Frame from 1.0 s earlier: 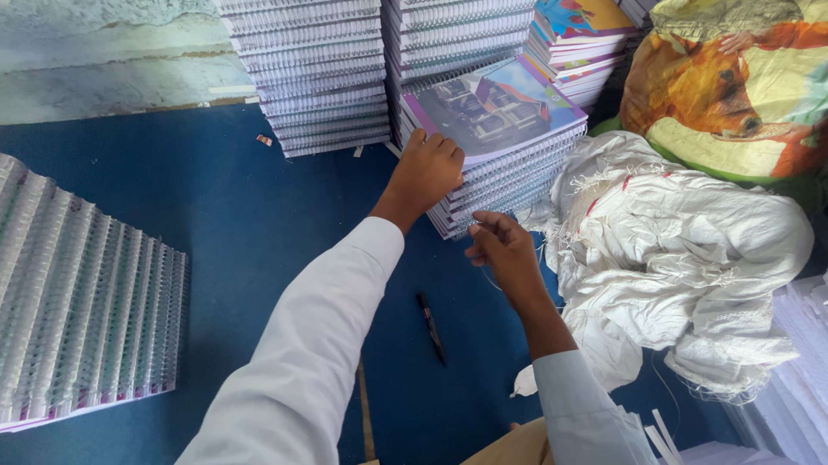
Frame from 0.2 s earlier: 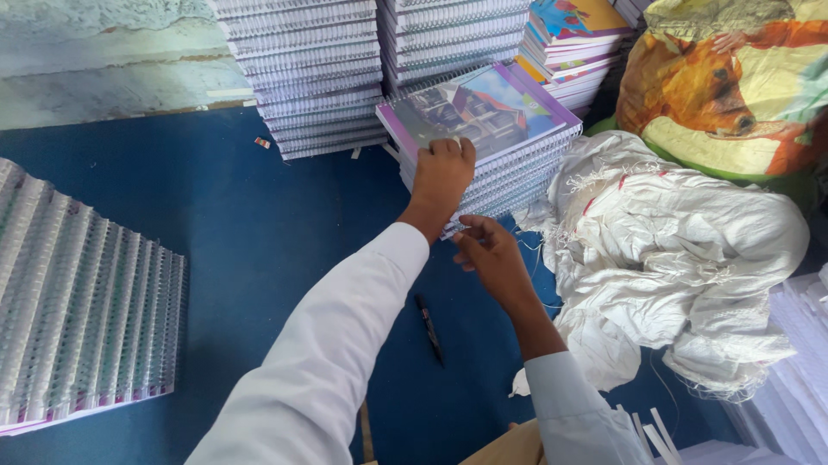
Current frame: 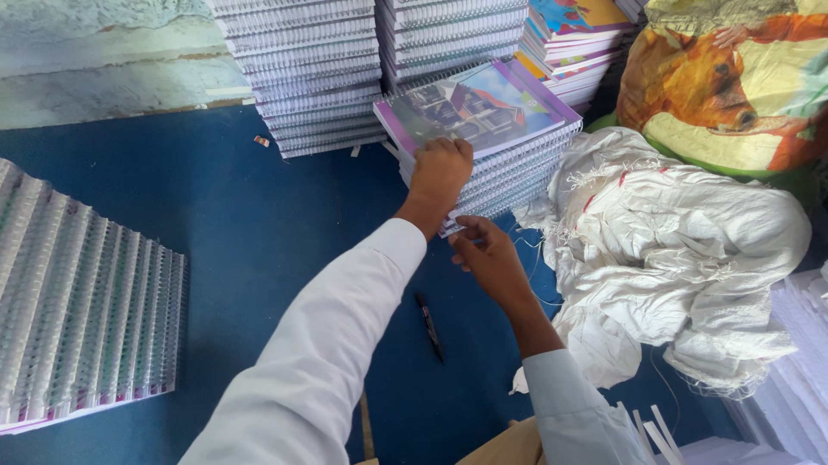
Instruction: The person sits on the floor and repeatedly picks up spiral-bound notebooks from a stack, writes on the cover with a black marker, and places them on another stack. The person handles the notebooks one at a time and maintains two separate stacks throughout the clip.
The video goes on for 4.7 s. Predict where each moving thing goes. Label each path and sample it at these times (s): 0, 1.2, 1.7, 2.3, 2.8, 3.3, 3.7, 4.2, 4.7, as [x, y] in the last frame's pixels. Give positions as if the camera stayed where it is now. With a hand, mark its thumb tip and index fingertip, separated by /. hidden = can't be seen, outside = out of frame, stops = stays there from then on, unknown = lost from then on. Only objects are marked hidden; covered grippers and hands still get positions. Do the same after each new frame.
spiral notebook with light blue and purple cover: [468, 110] [410, 185] [336, 251] [322, 311] [330, 323] [335, 324] [331, 330] stops
black marker: [428, 325] [428, 325] [428, 325] [428, 325] [428, 325] [428, 325] [426, 323] [411, 323] [395, 354]
left hand: [447, 168]/[453, 141] [360, 228]/[354, 199] [267, 325]/[262, 264] [292, 342]/[279, 321] [303, 347]/[295, 337] [309, 349]/[290, 349] [302, 354]/[291, 349] [298, 376]/[287, 352] [297, 380]/[281, 353]
right hand: [455, 237]/[458, 221] [424, 216]/[364, 214] [391, 256]/[390, 235] [349, 293]/[363, 277] [361, 312]/[377, 278] [403, 327]/[426, 331] [418, 337]/[435, 343] [386, 336]/[388, 336] [371, 363]/[362, 354]

